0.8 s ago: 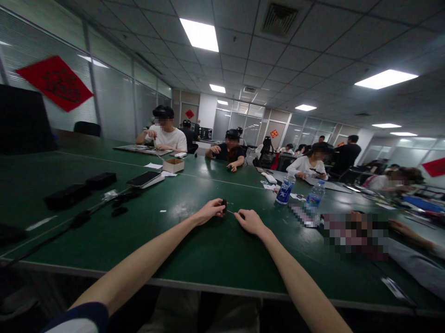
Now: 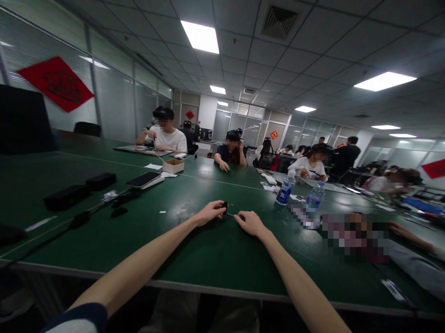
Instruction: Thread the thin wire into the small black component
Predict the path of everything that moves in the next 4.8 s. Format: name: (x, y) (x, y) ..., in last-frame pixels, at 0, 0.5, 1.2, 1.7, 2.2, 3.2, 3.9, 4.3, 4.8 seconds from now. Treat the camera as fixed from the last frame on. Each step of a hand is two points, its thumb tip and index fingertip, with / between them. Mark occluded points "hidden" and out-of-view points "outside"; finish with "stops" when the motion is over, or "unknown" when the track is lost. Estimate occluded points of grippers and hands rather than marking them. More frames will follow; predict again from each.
thin wire-like metal tool with black handle: (236, 216) (236, 213) (235, 212) (250, 200) (232, 216) (235, 216) (243, 208) (236, 215) (235, 217)
right hand: (235, 216)/(238, 220) (236, 214)/(238, 218) (235, 211)/(237, 220) (252, 200)/(249, 210) (233, 217)/(236, 221) (234, 216)/(238, 220) (244, 208)/(245, 216) (236, 215)/(239, 220) (235, 218)/(239, 222)

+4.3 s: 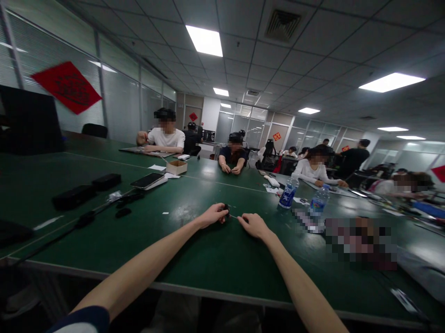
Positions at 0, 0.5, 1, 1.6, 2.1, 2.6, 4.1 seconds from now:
thin wire-like metal tool with black handle: (238, 217) (238, 220) (238, 217) (236, 215) (235, 214) (261, 205) (237, 219)
right hand: (239, 218)/(242, 223) (238, 221)/(242, 224) (238, 218)/(242, 222) (237, 216)/(241, 220) (236, 214)/(241, 218) (260, 203)/(260, 210) (237, 219)/(240, 222)

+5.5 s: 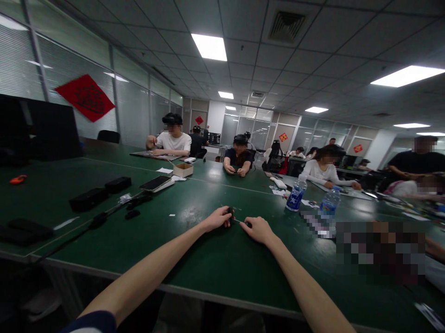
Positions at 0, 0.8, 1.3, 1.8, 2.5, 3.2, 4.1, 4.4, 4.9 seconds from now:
small black component: (230, 213) (230, 210) (230, 208) (232, 212) (231, 214) (231, 212) (230, 211) (238, 222) (232, 213)
thin wire-like metal tool with black handle: (243, 222) (242, 221) (241, 218) (251, 209) (241, 220) (241, 221) (241, 219) (258, 208) (241, 219)
left hand: (233, 215)/(235, 214) (233, 212)/(234, 212) (233, 209)/(233, 209) (236, 214)/(235, 214) (234, 212)/(234, 214) (233, 211)/(234, 213) (232, 210)/(234, 213) (241, 226)/(240, 228) (235, 214)/(237, 215)
right hand: (241, 223)/(246, 227) (241, 220)/(246, 225) (241, 218)/(245, 224) (253, 209)/(251, 218) (240, 221)/(244, 226) (242, 221)/(246, 227) (241, 220)/(244, 227) (258, 208)/(257, 217) (241, 220)/(243, 225)

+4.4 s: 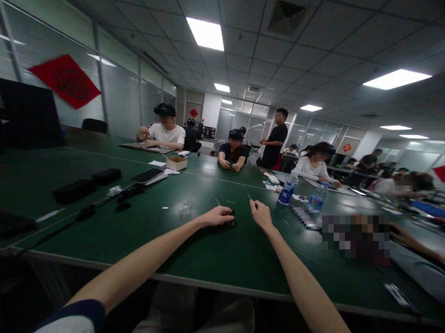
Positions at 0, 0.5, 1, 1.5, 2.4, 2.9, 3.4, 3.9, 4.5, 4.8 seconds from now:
small black component: (232, 214) (226, 206) (224, 205) (225, 205) (228, 208) (229, 207) (229, 209) (225, 204) stops
thin wire-like metal tool with black handle: (252, 201) (235, 211) (235, 213) stops
left hand: (234, 218)/(234, 220) (229, 207)/(230, 207) (227, 205)/(229, 204) (226, 206)/(229, 203) (230, 212)/(233, 208) (230, 209)/(233, 211) (229, 211)/(232, 212) (226, 202)/(230, 204) (225, 203)/(228, 203) (227, 206)/(230, 204)
right hand: (251, 201)/(250, 209) (234, 212)/(236, 217) (234, 215)/(238, 219) stops

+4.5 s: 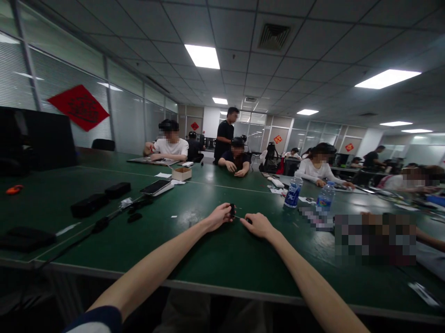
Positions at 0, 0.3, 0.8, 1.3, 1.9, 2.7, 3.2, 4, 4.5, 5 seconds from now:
left hand: (232, 208)/(234, 208) (234, 210)/(236, 208) (234, 210)/(235, 208) (235, 213)/(235, 210) (235, 214)/(234, 211) (235, 213)/(234, 212) (234, 212)/(233, 211) (238, 217)/(237, 216) (235, 209)/(236, 211) (235, 210)/(237, 209)
right hand: (241, 220)/(246, 224) (241, 221)/(247, 224) (242, 220)/(247, 223) (242, 221)/(247, 224) (242, 221)/(248, 224) (242, 220)/(248, 223) (242, 219)/(246, 223) (245, 211)/(247, 218) (243, 218)/(246, 222) (242, 219)/(246, 222)

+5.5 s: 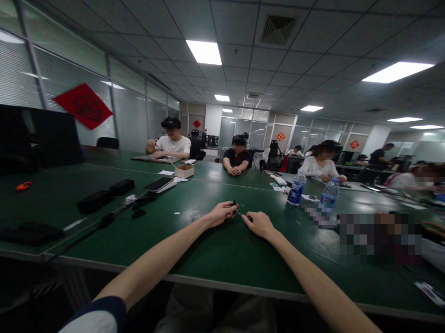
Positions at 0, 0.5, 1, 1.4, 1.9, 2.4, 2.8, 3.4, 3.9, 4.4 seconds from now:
right hand: (243, 217)/(247, 221) (244, 216)/(249, 219) (244, 218)/(248, 220) (244, 218)/(249, 220) (244, 218)/(248, 221) (245, 218)/(248, 221) (245, 218)/(247, 220) (248, 216)/(245, 214) (245, 217)/(241, 214) (244, 220)/(239, 214)

